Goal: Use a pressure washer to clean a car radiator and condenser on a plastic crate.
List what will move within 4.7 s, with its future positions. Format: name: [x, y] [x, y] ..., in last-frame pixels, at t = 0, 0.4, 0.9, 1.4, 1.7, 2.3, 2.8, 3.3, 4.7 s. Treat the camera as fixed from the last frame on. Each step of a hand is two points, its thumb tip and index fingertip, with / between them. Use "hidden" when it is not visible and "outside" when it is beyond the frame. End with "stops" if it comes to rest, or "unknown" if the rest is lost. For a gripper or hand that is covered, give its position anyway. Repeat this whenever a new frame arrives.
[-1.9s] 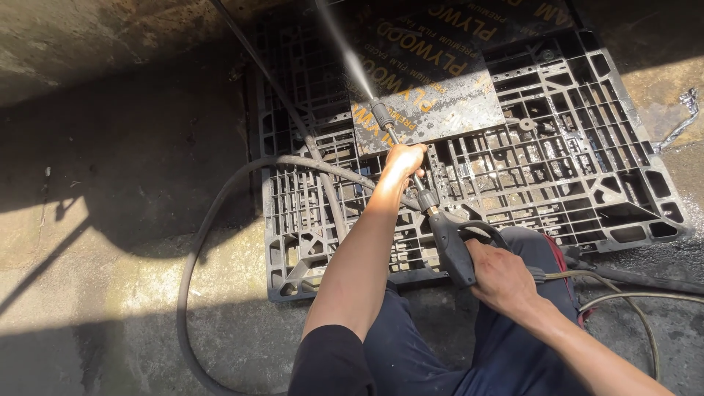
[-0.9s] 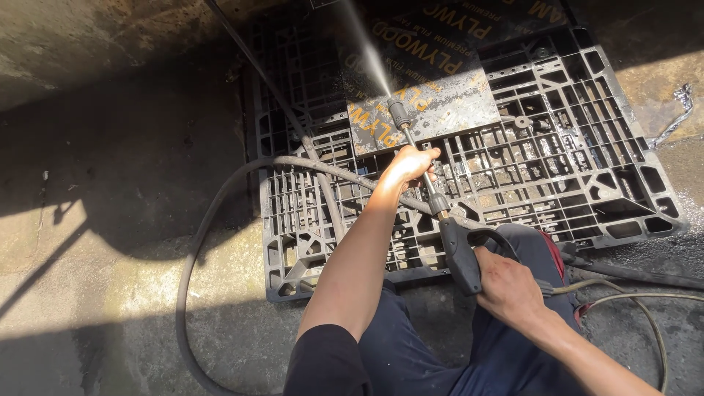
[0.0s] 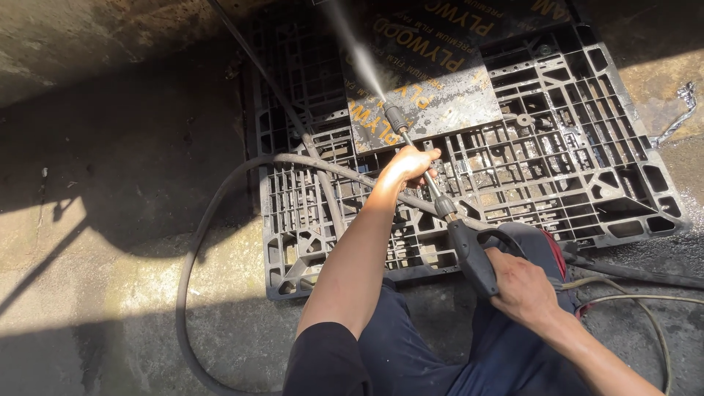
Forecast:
pressure washer spray gun with metal wand: [447, 210] [470, 210] [488, 204] [506, 199] [511, 192] [555, 195] [555, 187] [533, 184] [533, 177]
left hand: [438, 150]/[434, 167] [447, 143]/[439, 166] [473, 145]/[465, 161] [490, 142]/[482, 152] [504, 148]/[500, 150] [557, 162]/[548, 158] [556, 155]/[547, 159] [530, 146]/[521, 151] [533, 129]/[525, 142]
right hand: [492, 289]/[491, 261] [516, 294]/[513, 263] [527, 293]/[526, 256] [546, 289]/[547, 257] [549, 279]/[554, 260] [575, 285]/[590, 266] [579, 281]/[592, 263] [563, 275]/[574, 256] [557, 269]/[572, 253]

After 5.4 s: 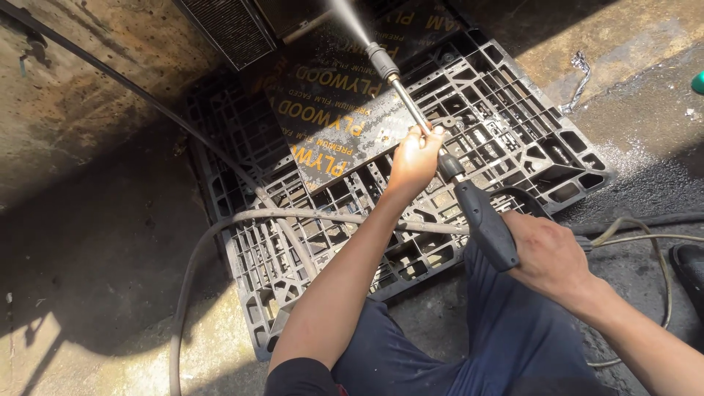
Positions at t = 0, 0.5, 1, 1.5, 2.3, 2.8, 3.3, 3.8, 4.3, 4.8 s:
pressure washer spray gun with metal wand: [451, 169] [477, 165] [439, 180] [467, 170] [472, 167] [470, 173] [465, 181] [458, 177] [450, 221] [460, 243]
left hand: [441, 129]/[429, 129] [478, 139]/[468, 142] [432, 145]/[402, 150] [479, 145]/[452, 130] [485, 143]/[457, 125] [482, 151]/[463, 146] [477, 162]/[448, 145] [461, 150]/[441, 139] [379, 108]/[400, 123] [382, 111]/[392, 126]
right hand: [494, 245]/[504, 229] [512, 244]/[525, 229] [487, 232]/[486, 211] [504, 239]/[512, 222] [503, 236]/[515, 221] [500, 240]/[511, 224] [497, 249]/[504, 229] [490, 241]/[497, 225] [503, 301]/[496, 265] [509, 320]/[505, 286]

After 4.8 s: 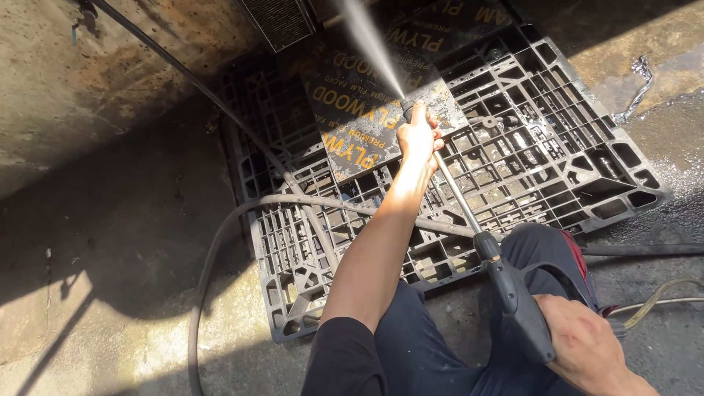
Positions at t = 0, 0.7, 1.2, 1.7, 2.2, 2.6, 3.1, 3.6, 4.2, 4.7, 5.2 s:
pressure washer spray gun with metal wand: [486, 246] [509, 259] [509, 257] [499, 256] [524, 266] [504, 252] [505, 273] [478, 261] [488, 257] [508, 254] [509, 254]
left hand: [420, 101]/[429, 118] [449, 100]/[462, 122] [448, 95]/[463, 113] [421, 101]/[438, 123] [484, 94]/[489, 115] [436, 98]/[445, 116] [464, 91]/[469, 109] [419, 107]/[428, 126] [429, 105]/[437, 122] [453, 91]/[475, 110] [437, 105]/[452, 127]
right hand: [529, 333]/[529, 297] [555, 354]/[548, 317] [556, 358]/[555, 318] [555, 352]/[548, 317] [578, 364]/[563, 327] [555, 347]/[552, 314] [535, 378]/[540, 348] [541, 365]/[546, 343] [538, 352]/[527, 314] [559, 353]/[547, 315] [573, 350]/[554, 309]

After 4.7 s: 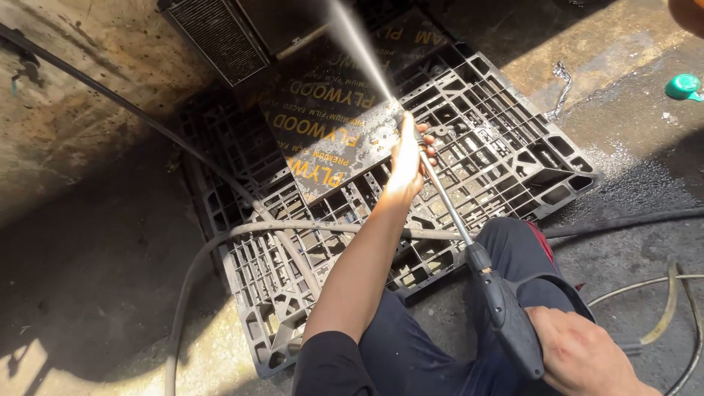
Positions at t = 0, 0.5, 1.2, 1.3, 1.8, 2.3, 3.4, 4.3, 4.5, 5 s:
pressure washer spray gun with metal wand: [479, 259] [480, 258] [471, 263] [474, 260] [486, 267] [428, 260] [391, 250] [392, 248] stops
left hand: [405, 113]/[428, 128] [393, 127]/[409, 146] [393, 139]/[405, 154] [398, 136]/[412, 152] [438, 150]/[438, 159] [366, 153]/[362, 168] [324, 158]/[329, 166] [322, 160]/[318, 181] [328, 156]/[326, 171] [335, 155]/[333, 169]
right hand: [540, 348]/[524, 312] [553, 343]/[529, 305] [541, 347]/[521, 311] [541, 344]/[530, 312] [540, 356]/[530, 324] [481, 333]/[472, 304] [454, 315]/[439, 285] [452, 311]/[439, 281] [456, 311]/[441, 283] [458, 312]/[447, 286]

